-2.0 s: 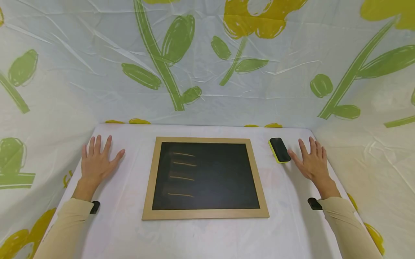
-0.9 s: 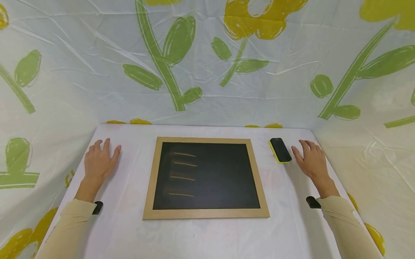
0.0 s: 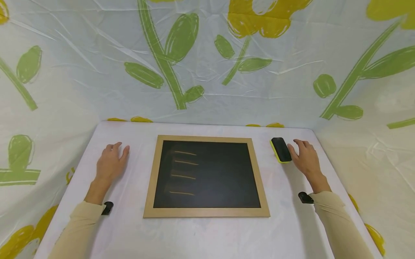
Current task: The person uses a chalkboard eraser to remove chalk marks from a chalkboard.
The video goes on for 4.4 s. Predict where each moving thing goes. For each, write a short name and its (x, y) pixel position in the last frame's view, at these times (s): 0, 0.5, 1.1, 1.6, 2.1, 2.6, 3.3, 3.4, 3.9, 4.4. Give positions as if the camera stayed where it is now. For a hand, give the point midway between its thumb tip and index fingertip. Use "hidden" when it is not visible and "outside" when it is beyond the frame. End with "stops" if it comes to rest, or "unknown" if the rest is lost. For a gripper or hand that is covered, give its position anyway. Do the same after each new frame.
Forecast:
yellow and black chalkboard eraser: (281, 150) (281, 150) (281, 150) (281, 150) (280, 150) (279, 150) (280, 149) (280, 149) (278, 148) (268, 148)
left hand: (129, 147) (137, 147) (147, 149) (155, 151) (159, 153) (162, 155) stops
right hand: (299, 144) (296, 143) (293, 145) (291, 147) (290, 149) (290, 149) (289, 148) (289, 148) (285, 147) (275, 148)

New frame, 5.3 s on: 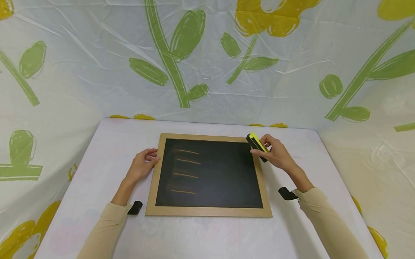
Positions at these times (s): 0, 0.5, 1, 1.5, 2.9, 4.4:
yellow and black chalkboard eraser: (258, 147) (249, 146) (242, 146) (234, 146) (216, 148) (210, 153)
right hand: (264, 150) (255, 150) (248, 148) (239, 147) (220, 150) (215, 156)

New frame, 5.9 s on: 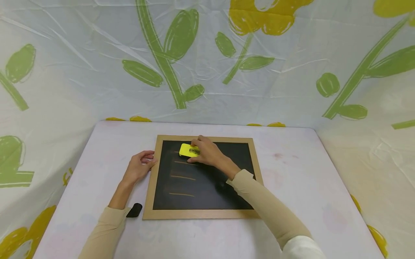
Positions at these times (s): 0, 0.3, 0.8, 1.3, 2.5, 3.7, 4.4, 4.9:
yellow and black chalkboard eraser: (191, 151) (186, 151) (180, 150) (183, 151) (202, 154) (210, 163) (208, 165) (205, 165)
right hand: (196, 154) (191, 153) (186, 153) (188, 153) (207, 157) (215, 166) (214, 168) (210, 169)

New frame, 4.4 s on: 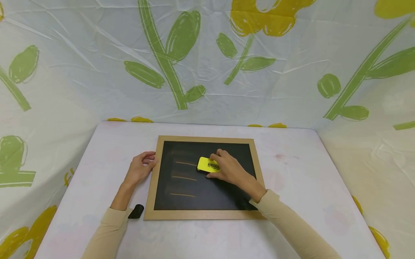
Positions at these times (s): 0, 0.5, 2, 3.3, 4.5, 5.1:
yellow and black chalkboard eraser: (209, 165) (206, 165) (182, 161) (195, 163) (208, 167) (213, 171)
right hand: (215, 169) (211, 169) (188, 163) (200, 166) (214, 170) (219, 175)

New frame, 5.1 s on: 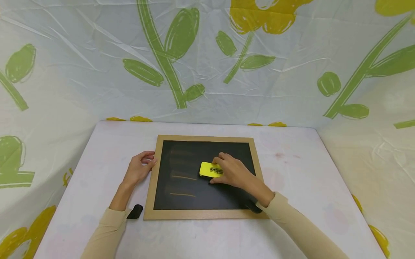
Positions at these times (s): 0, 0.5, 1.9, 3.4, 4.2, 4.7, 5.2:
yellow and black chalkboard eraser: (212, 170) (212, 176) (205, 179) (182, 175) (185, 176) (197, 178) (203, 180)
right hand: (218, 174) (218, 180) (210, 182) (187, 178) (191, 178) (202, 181) (209, 183)

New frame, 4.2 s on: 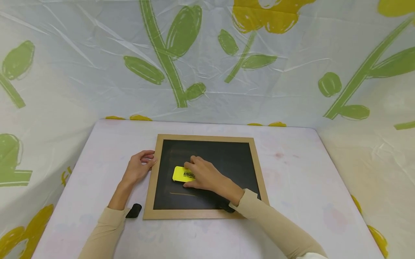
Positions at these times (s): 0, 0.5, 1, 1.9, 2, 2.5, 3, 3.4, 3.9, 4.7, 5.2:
yellow and black chalkboard eraser: (185, 175) (197, 178) (203, 180) (209, 186) (209, 188) (209, 196) (207, 196) (202, 194) (196, 193) (183, 191) (173, 191)
right hand: (191, 178) (202, 180) (209, 182) (215, 190) (215, 191) (215, 199) (212, 199) (207, 197) (201, 196) (188, 194) (178, 194)

